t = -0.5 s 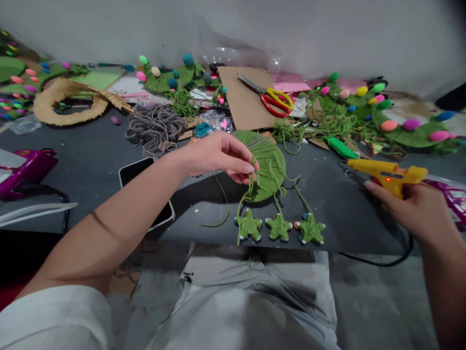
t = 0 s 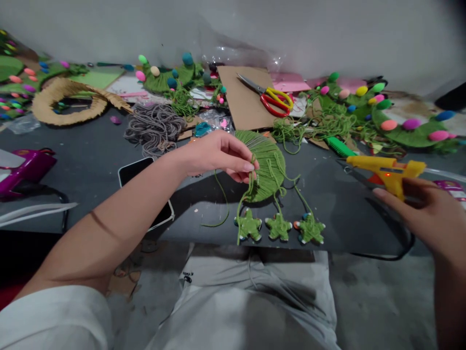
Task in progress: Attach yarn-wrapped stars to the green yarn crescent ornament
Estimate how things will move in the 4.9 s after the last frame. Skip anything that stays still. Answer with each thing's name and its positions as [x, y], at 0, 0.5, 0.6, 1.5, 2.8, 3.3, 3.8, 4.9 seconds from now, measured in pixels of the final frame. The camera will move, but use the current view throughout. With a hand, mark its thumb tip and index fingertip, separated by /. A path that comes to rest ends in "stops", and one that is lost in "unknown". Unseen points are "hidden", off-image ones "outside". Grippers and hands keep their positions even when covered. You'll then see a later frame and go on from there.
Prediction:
green yarn strand: [252, 180] [254, 181] [254, 181] [258, 178] [253, 165] [259, 173] [260, 175] [262, 198]
left hand: [256, 172]/[258, 170] [258, 175]/[259, 175] [259, 176]/[259, 177] [260, 177]/[260, 182] [265, 158]/[263, 169] [268, 175]/[252, 182] [252, 185]/[244, 196] [271, 224]/[266, 242]

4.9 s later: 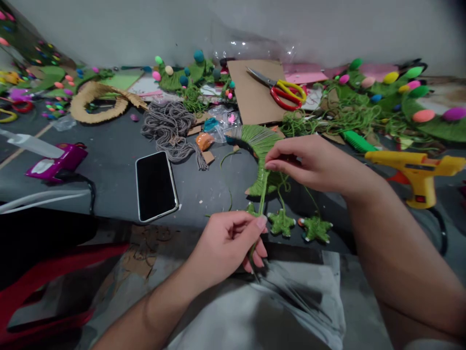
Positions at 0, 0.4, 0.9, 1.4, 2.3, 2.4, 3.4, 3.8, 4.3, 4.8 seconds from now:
green yarn strand: [264, 192] [261, 189] [259, 188] [263, 179] stops
left hand: [271, 217]/[266, 235] [264, 216]/[262, 234] [241, 222]/[244, 231] [265, 187]/[262, 191] [258, 195]/[251, 209] [259, 193]/[249, 208] [259, 190]/[248, 205] [259, 190]/[248, 204] [252, 197]/[257, 185] [258, 205]/[261, 188]

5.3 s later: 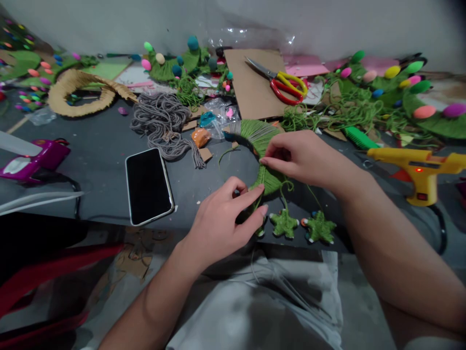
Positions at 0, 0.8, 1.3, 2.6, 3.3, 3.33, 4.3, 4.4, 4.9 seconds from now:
left hand: [263, 209]/[265, 188] [264, 206]/[263, 183] [266, 207]/[266, 186] [257, 190]/[260, 174] [257, 193]/[260, 173] [258, 194]/[261, 174] [243, 183]/[251, 169] stops
right hand: [263, 161]/[270, 164] [285, 167]/[263, 166] [281, 169]/[261, 168] [287, 177]/[264, 173] [289, 180]/[267, 173] [289, 180]/[267, 173] [283, 185]/[262, 178] [283, 186]/[260, 178] [280, 188]/[261, 183]

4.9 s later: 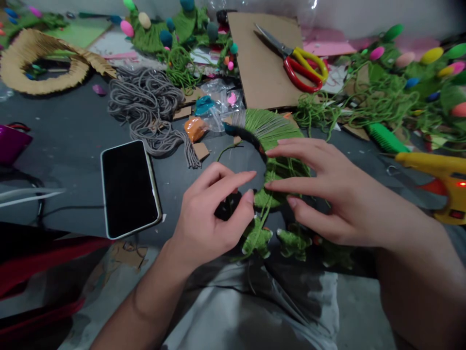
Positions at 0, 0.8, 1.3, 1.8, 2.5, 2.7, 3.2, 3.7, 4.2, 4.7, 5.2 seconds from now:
left hand: [247, 193]/[259, 175] [248, 193]/[259, 177] [249, 193]/[259, 176] [249, 195]/[257, 175] [248, 194]/[255, 176] [249, 194]/[256, 175] [249, 195]/[257, 176] [250, 196]/[259, 180] [256, 201]/[265, 183] [266, 211]/[272, 182] [267, 209]/[271, 177]
right hand: [294, 201]/[269, 193] [296, 191]/[270, 176] [298, 187]/[271, 173] [299, 191]/[270, 178] [298, 189]/[271, 172] [298, 192]/[272, 180] [301, 195]/[273, 183] [307, 175]/[308, 155] [297, 170]/[310, 175] [297, 194]/[275, 191] [303, 193]/[277, 189]

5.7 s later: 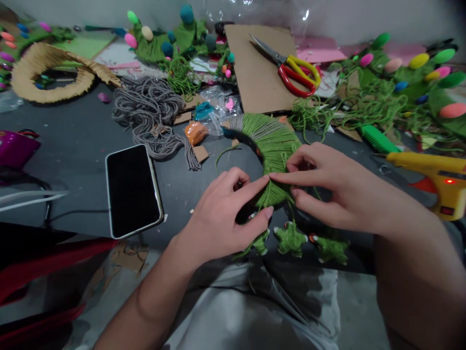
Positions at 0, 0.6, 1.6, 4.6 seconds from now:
left hand: [266, 209]/[269, 177] [261, 212]/[268, 191] [256, 206]/[250, 209] [258, 205]/[254, 202]
right hand: [295, 192]/[270, 188] [296, 201]/[272, 199] [314, 67]/[312, 76] unknown

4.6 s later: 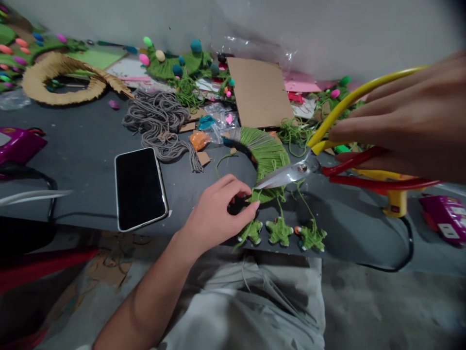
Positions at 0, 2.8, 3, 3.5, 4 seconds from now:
left hand: [253, 202]/[250, 200] [231, 193]/[237, 177] [228, 227]/[237, 218] [244, 243]/[239, 234] [260, 214]/[247, 214]

